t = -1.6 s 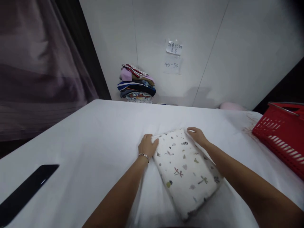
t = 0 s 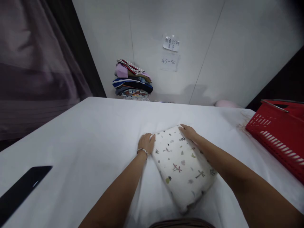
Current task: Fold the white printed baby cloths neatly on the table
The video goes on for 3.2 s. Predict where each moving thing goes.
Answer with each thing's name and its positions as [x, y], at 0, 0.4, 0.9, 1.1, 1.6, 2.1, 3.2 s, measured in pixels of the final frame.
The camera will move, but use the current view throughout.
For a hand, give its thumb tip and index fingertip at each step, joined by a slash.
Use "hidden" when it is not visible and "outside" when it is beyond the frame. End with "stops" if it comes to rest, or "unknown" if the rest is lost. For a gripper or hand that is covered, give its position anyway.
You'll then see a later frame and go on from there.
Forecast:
white printed baby cloth: [183, 165] [182, 162] [181, 160] [180, 160] [168, 161] [167, 159] [166, 160]
left hand: [154, 135]/[153, 138] [154, 135]/[154, 137] [158, 146]/[148, 141] [159, 143]/[150, 135] [159, 156]/[155, 146] [181, 164]/[177, 159] [182, 149]/[182, 152]
right hand: [179, 128]/[179, 127] [189, 136]/[188, 132] [207, 158]/[207, 162] [203, 161]/[205, 167] [195, 182]/[194, 185] [189, 156]/[192, 158] [186, 153]/[188, 155]

